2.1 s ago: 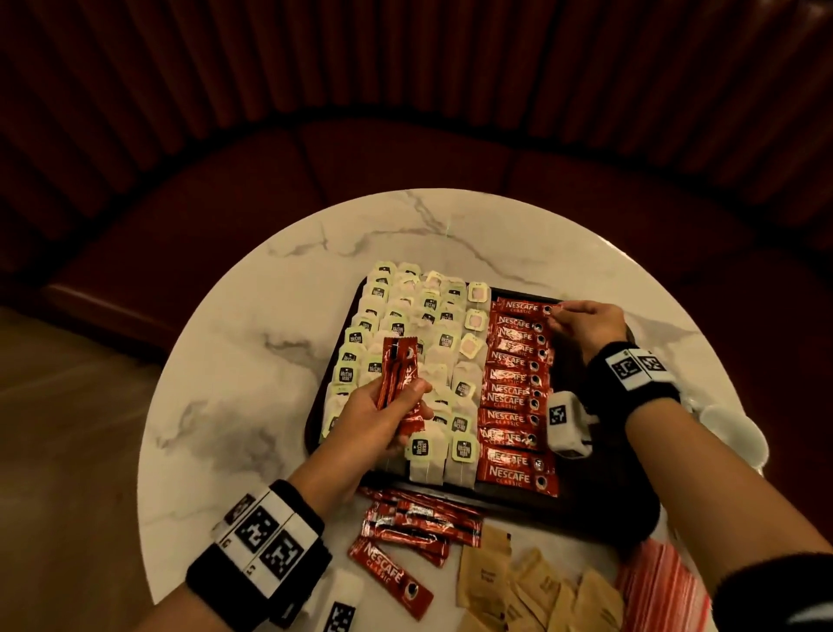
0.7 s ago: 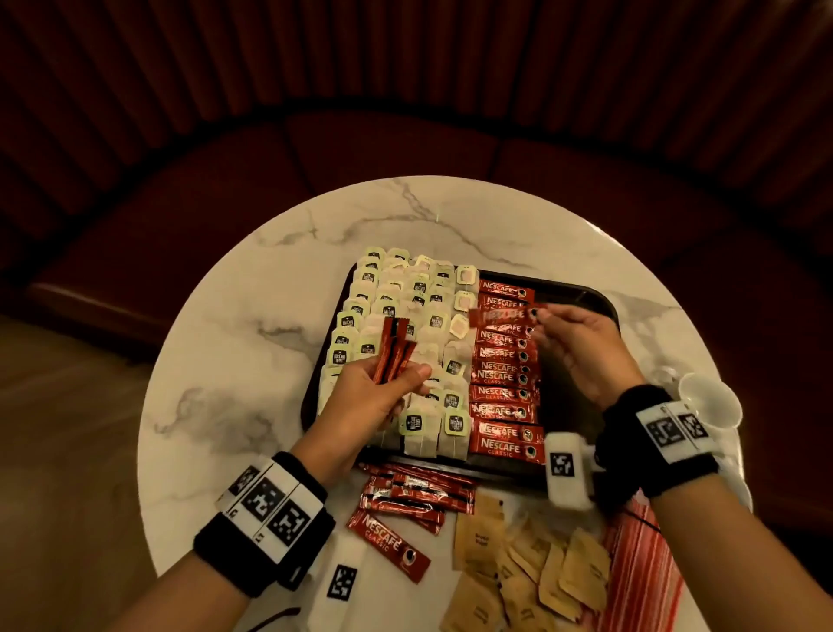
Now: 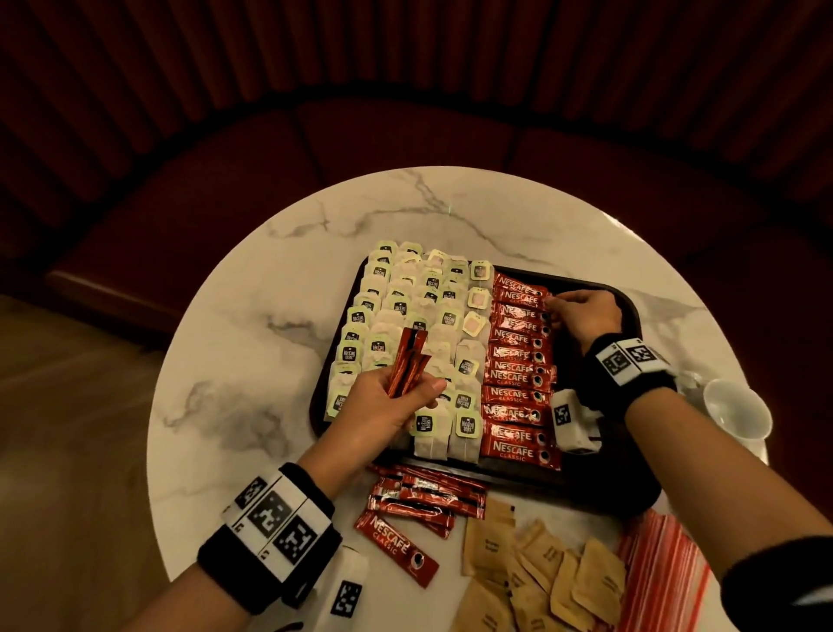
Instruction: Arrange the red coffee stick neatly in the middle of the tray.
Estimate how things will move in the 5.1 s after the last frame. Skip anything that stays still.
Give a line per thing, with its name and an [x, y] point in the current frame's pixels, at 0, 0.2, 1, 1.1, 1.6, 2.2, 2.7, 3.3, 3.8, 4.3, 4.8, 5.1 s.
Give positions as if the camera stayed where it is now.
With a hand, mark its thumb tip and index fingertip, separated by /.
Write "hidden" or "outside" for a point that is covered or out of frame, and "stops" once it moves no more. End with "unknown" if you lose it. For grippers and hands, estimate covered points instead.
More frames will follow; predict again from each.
bunch of red coffee sticks: [407, 365] [409, 366] [436, 425] [439, 436] [443, 460] [436, 446] [442, 425] [434, 381] [392, 361] [414, 364] [399, 379] [395, 381]
red Nescafe coffee stick: hidden hidden hidden hidden hidden hidden hidden hidden [466, 385] [488, 396] [537, 309] [526, 313]
red Nescafe coffee stick: hidden hidden hidden hidden hidden hidden hidden hidden hidden [435, 375] [404, 384] [400, 386]
left hand: [438, 376]/[437, 380] [442, 379]/[439, 379] [452, 437]/[451, 460] [457, 449]/[453, 470] [462, 476]/[458, 493] [460, 463]/[452, 470] [423, 385]/[464, 446] [450, 384]/[464, 386] [422, 360]/[429, 357] [462, 396]/[444, 368] [435, 395]/[424, 396] [433, 397]/[418, 400]
right hand: [547, 296]/[553, 299] [556, 293]/[559, 297] [543, 292]/[545, 286] [544, 287]/[550, 286] [534, 285]/[545, 294] [531, 299]/[542, 291] [469, 355]/[456, 359] [459, 381]/[450, 382] [514, 367]/[506, 344] [522, 390]/[511, 376] [564, 307]/[558, 304] [545, 310]/[550, 312]

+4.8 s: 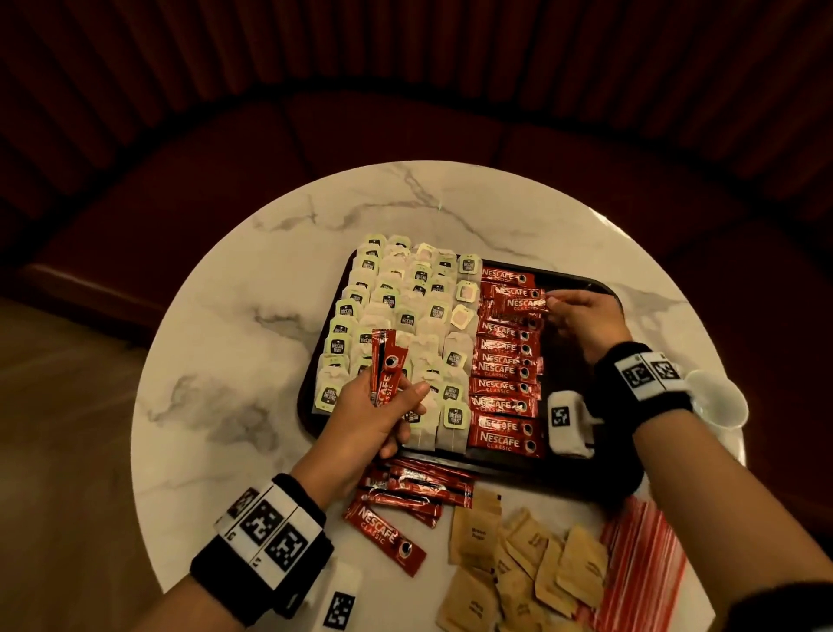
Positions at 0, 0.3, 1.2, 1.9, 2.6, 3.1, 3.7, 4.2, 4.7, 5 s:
bunch of red coffee sticks: [387, 370] [383, 372] [431, 404] hidden hidden hidden hidden hidden hidden hidden
red Nescafe coffee stick: [392, 374] [388, 377] [431, 415] [514, 320] [508, 315] [504, 311] [512, 325] stops
red Nescafe coffee stick: hidden hidden hidden [401, 388] [411, 396] [409, 396] [435, 392] [444, 384] [439, 385] [460, 382]
left hand: [423, 385]/[412, 387] [421, 388]/[406, 391] [471, 443]/[460, 390] [396, 388]/[412, 397] [404, 395]/[421, 400] [403, 395]/[420, 400] [435, 392]/[444, 377] [466, 425]/[461, 362] [442, 385]/[438, 359] [425, 368]/[437, 354]
right hand: [550, 300]/[544, 297] [532, 303]/[537, 305] [441, 406]/[446, 367] [537, 323]/[543, 318] [517, 308]/[515, 296] [502, 318]/[499, 310] [456, 374]/[447, 369] [455, 388]/[463, 377] [469, 398]/[463, 378] [499, 385]/[489, 366]

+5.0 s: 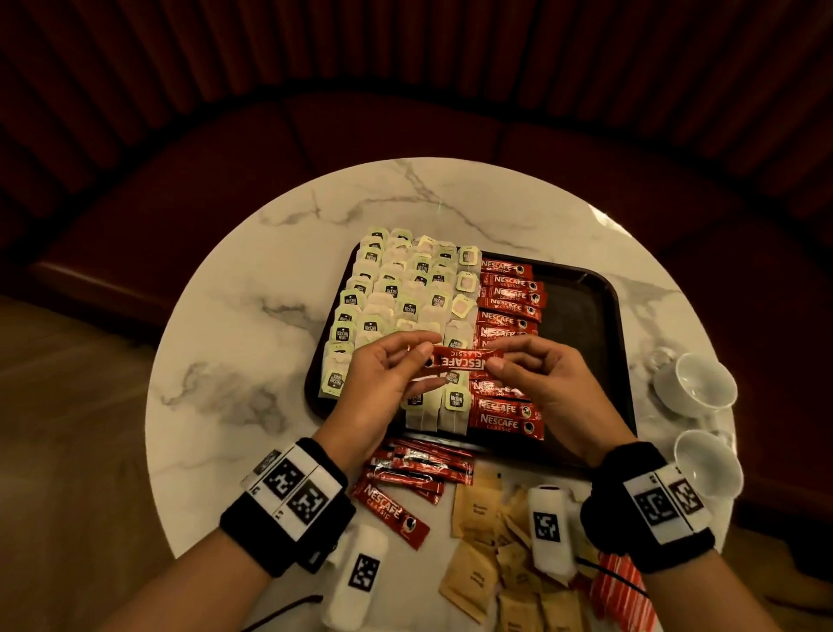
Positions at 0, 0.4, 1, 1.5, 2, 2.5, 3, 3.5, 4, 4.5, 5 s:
red Nescafe coffee stick: [461, 361] [473, 338] [474, 347] [506, 315] [506, 318] [507, 327] stops
bunch of red coffee sticks: [416, 470] [416, 470] [416, 470] [416, 470] [416, 470] [414, 496] [403, 519] [402, 523] [404, 491] [380, 402] [408, 408]
left hand: [427, 349]/[439, 335] [467, 381]/[463, 361] [440, 365]/[449, 361] [426, 459]/[435, 450] [406, 470]/[411, 449] [387, 531]/[403, 483] [390, 518]/[401, 482] [362, 540]/[374, 506] [397, 480]/[405, 480] [425, 401]/[419, 412] [444, 420]/[439, 417]
right hand: [497, 363]/[488, 346] [472, 357]/[464, 349] [514, 348]/[507, 333] [523, 314]/[532, 308] [520, 312]/[528, 304] [441, 485]/[423, 458] [418, 501]/[402, 470] [428, 497]/[423, 476] [441, 479]/[427, 477] [501, 400]/[486, 416] [496, 402]/[484, 390]

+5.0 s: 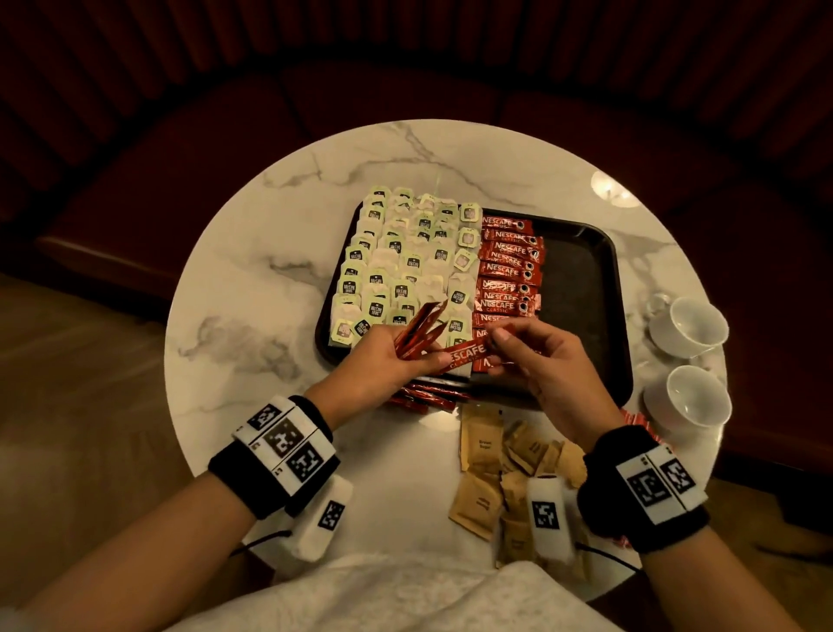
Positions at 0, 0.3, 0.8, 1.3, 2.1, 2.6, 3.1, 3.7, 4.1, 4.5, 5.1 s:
bunch of red coffee sticks: [418, 332] [391, 330] [379, 348] [390, 343] [388, 332] [393, 349] [390, 348] [396, 349] [422, 360] [401, 357] [390, 360]
red Nescafe coffee stick: [467, 352] [517, 301] [507, 285] stops
red Nescafe coffee stick: hidden hidden hidden hidden [475, 329] [514, 306] [509, 301] stops
red Nescafe coffee stick: hidden hidden hidden hidden hidden hidden hidden [416, 341] [454, 361] [500, 344] [507, 316]
left hand: [450, 354]/[445, 351] [424, 339]/[417, 351] [409, 359]/[398, 370] [419, 349]/[433, 346] [420, 341]/[425, 355] [419, 362]/[420, 372] [414, 361]/[416, 373] [422, 365]/[436, 363] [452, 373]/[459, 384] [430, 368]/[438, 380] [419, 370]/[424, 379]
right hand: [500, 333]/[487, 326] [552, 307]/[546, 295] [525, 281]/[528, 276] [513, 266]/[508, 260] [519, 321]/[513, 314] [546, 305]/[544, 303] [538, 298]/[542, 300] [525, 281]/[521, 285] [471, 350]/[466, 348] [534, 338]/[526, 337] [529, 312]/[538, 323]

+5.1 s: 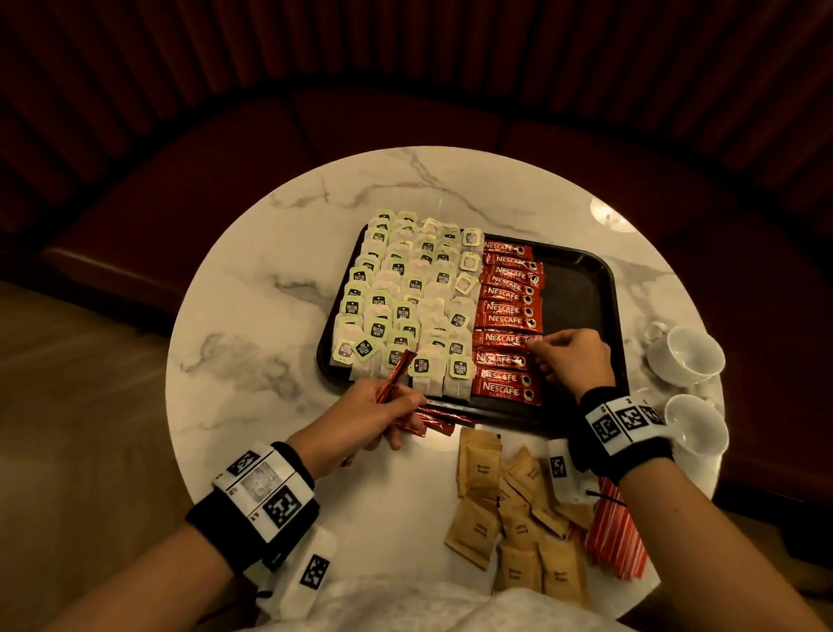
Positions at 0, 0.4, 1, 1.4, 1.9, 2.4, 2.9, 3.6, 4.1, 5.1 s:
bunch of red coffee sticks: [392, 383] [408, 377] [401, 421] hidden hidden hidden hidden hidden hidden hidden
red Nescafe coffee stick: hidden hidden [456, 372] [457, 365] [525, 360] [505, 356] hidden hidden hidden [507, 358]
red Nescafe coffee stick: hidden hidden hidden hidden [374, 426] [389, 426] [440, 354] [446, 361] [455, 376] [524, 378]
left hand: [419, 392]/[423, 401] [445, 398]/[445, 405] [447, 363]/[460, 389] [444, 371]/[446, 351] [402, 372]/[407, 369] [414, 373]/[430, 379] [431, 342]/[444, 338] [421, 341]/[418, 323] [452, 356]/[448, 323] [408, 389]/[417, 382]
right hand: [529, 336]/[538, 348] [508, 332]/[501, 339] [493, 355]/[484, 350] [504, 365]/[496, 344] [558, 365]/[558, 357] [530, 351]/[539, 347] [503, 353]/[488, 346] [463, 398]/[460, 370] [463, 386]/[455, 372] [560, 380]/[555, 370]

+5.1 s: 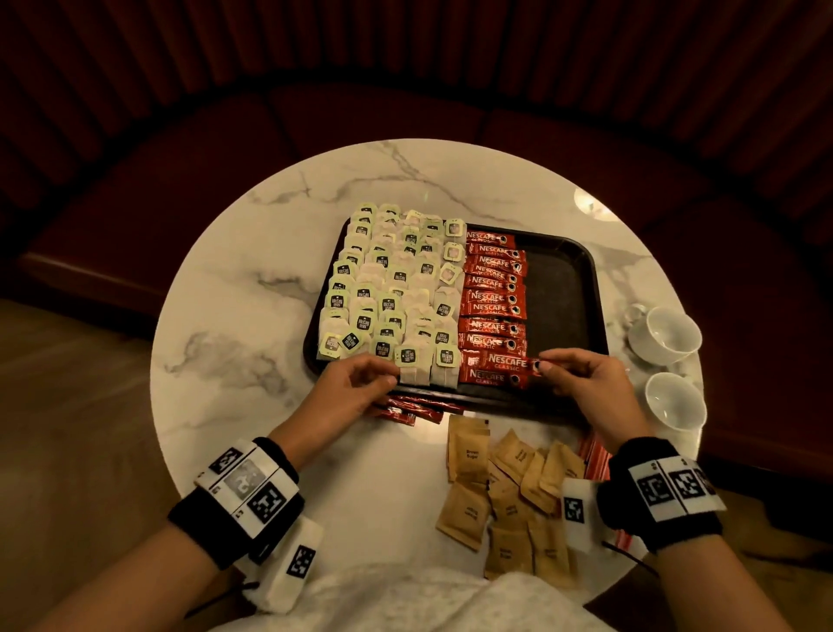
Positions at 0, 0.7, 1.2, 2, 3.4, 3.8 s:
red Nescafe coffee stick: [509, 364] [492, 361] [498, 366] stops
small bunch of red coffee sticks: [416, 408] [416, 408] [398, 433] [372, 455] [349, 378] [362, 374]
red Nescafe coffee stick: hidden hidden hidden hidden [405, 388] [423, 386]
left hand: [394, 378]/[403, 371] [390, 431]/[398, 411] [364, 459]/[394, 427] [362, 450]/[369, 422] [390, 366]/[394, 363] [394, 368]/[396, 376]
right hand: [543, 364]/[538, 353] [492, 388]/[484, 376] [425, 436]/[414, 406] [390, 441]/[383, 423] [422, 394]/[416, 377] [465, 389]/[459, 372]

